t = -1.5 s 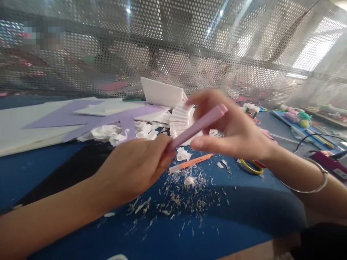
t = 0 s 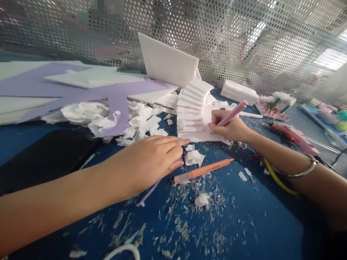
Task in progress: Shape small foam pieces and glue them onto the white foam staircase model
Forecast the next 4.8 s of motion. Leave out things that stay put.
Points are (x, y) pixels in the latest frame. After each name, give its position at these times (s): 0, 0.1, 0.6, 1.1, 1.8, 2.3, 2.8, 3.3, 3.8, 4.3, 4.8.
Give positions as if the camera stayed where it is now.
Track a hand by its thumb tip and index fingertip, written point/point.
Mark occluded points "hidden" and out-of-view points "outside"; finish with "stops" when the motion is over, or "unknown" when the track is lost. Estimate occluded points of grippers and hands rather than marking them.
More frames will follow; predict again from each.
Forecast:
pink marker pen: (230, 116) (231, 115) (233, 111) (281, 117) (311, 236) hidden (239, 201) (223, 152) (105, 89) (110, 91) (110, 91)
orange marker pen: (203, 170) (203, 170) (203, 170) (203, 170) (203, 170) (203, 170) (203, 170) (203, 170) (203, 168) (234, 168) outside
left hand: (181, 161)/(182, 156) (180, 161)/(183, 156) (180, 161)/(180, 159) (185, 153)/(183, 153) outside unknown
right hand: (210, 127)/(220, 127) (212, 126)/(221, 126) (217, 117)/(227, 119) (266, 90)/(224, 118) unknown

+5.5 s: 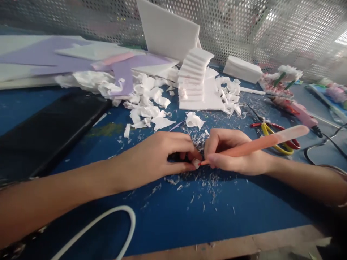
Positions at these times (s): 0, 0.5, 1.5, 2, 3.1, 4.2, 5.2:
orange marker pen: (255, 145) (260, 146) (263, 155) (265, 149) (263, 153) stops

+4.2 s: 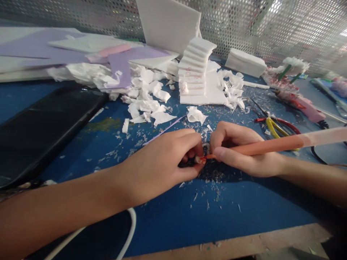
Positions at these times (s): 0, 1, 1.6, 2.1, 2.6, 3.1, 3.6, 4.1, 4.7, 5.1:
orange marker pen: (278, 145) (278, 144) (280, 148) (280, 157) (281, 148) (281, 141) (281, 144) (283, 142) (287, 142) (289, 142)
small white foam lump: (200, 160) (203, 160) (204, 160) (205, 159) (207, 157) (211, 157) (211, 156) (211, 156) (210, 158) (207, 160)
left hand: (200, 163)/(194, 163) (204, 165)/(196, 164) (205, 165)/(196, 163) (206, 165)/(196, 161) (207, 162)/(201, 159) (204, 153)/(205, 160) (204, 154)/(204, 160) (204, 157)/(202, 163) (204, 162)/(202, 161) (203, 164)/(206, 161)
right hand: (214, 156)/(223, 157) (216, 154)/(225, 157) (216, 156)/(226, 159) (216, 158)/(227, 160) (217, 151)/(227, 155) (222, 145)/(232, 152) (220, 150)/(231, 157) (220, 148)/(229, 154) stops

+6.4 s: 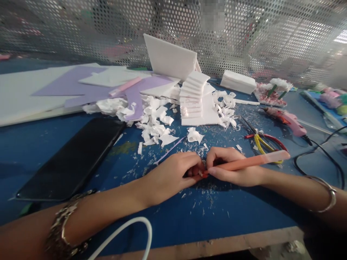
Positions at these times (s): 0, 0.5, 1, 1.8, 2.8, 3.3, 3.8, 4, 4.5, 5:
orange marker pen: (248, 162) (247, 160) (246, 162) (247, 155) (233, 158) stops
small white foam lump: (203, 174) (204, 175) (203, 174) (203, 174) (196, 165) (193, 161) (192, 163) (192, 164) (167, 128) (168, 97)
pink hot glue gun: (288, 121) (288, 121) (288, 121) (288, 121) (288, 121) (286, 118) (282, 117) (283, 118) (273, 75) (208, 80)
left hand: (201, 176)/(200, 177) (204, 176)/(196, 178) (202, 177)/(197, 178) (200, 178)/(199, 177) (198, 167)/(199, 166) (199, 165)/(198, 158) (198, 165)/(199, 157) (199, 167)/(200, 156) (172, 132)/(168, 123) (167, 96)/(167, 95)
right hand: (209, 171)/(215, 171) (208, 174)/(215, 173) (208, 174)/(215, 173) (211, 168)/(219, 169) (244, 123)/(239, 119) (290, 116)/(303, 118) (283, 120)/(289, 124) (279, 121)/(289, 125) (270, 93)/(283, 82) (215, 96)/(221, 79)

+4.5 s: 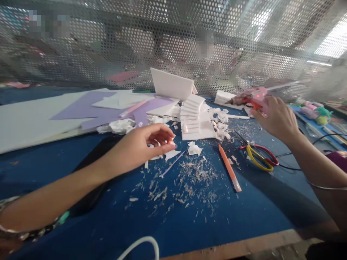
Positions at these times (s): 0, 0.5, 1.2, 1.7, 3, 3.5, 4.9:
small white foam lump: (172, 144) (171, 117) (170, 113) (172, 111) (174, 108) (177, 109) (183, 121)
pink hot glue gun: (255, 97) (203, 101) (201, 93) (202, 92) (207, 89) (224, 98) (245, 110)
left hand: (176, 147)/(173, 139) (171, 117)/(171, 115) (167, 111)/(169, 110) (170, 109)/(171, 110) (172, 110)/(170, 105) (178, 113)/(175, 108) (183, 121)/(190, 115)
right hand: (254, 111)/(263, 102) (211, 115)/(214, 101) (208, 111)/(214, 94) (209, 110)/(215, 93) (216, 106)/(218, 90) (229, 113)/(234, 100) (246, 123)/(253, 111)

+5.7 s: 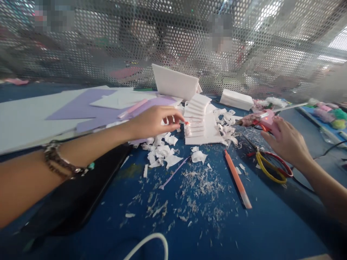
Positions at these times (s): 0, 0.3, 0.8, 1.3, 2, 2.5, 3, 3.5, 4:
pink hot glue gun: (262, 119) (265, 123) (271, 130) stops
thin white paper strip: (199, 157) (199, 157) (199, 157) (201, 154) (203, 166) (208, 171) (211, 173) (209, 172) (208, 174)
left hand: (180, 126)/(183, 122) (197, 159)/(199, 146) (197, 158)/(204, 144) (203, 173)/(205, 144) (202, 193)/(204, 158) (115, 182)/(130, 159) (77, 189)/(78, 153) (83, 184)/(81, 149) (214, 201)/(212, 176)
right hand: (262, 132)/(269, 124) (262, 132)/(268, 127) (269, 128)/(277, 122) (212, 170)/(204, 170) (217, 179)/(209, 172) (232, 168)/(224, 167) (230, 170)/(223, 170) (229, 173)/(221, 172) (230, 162)/(220, 163)

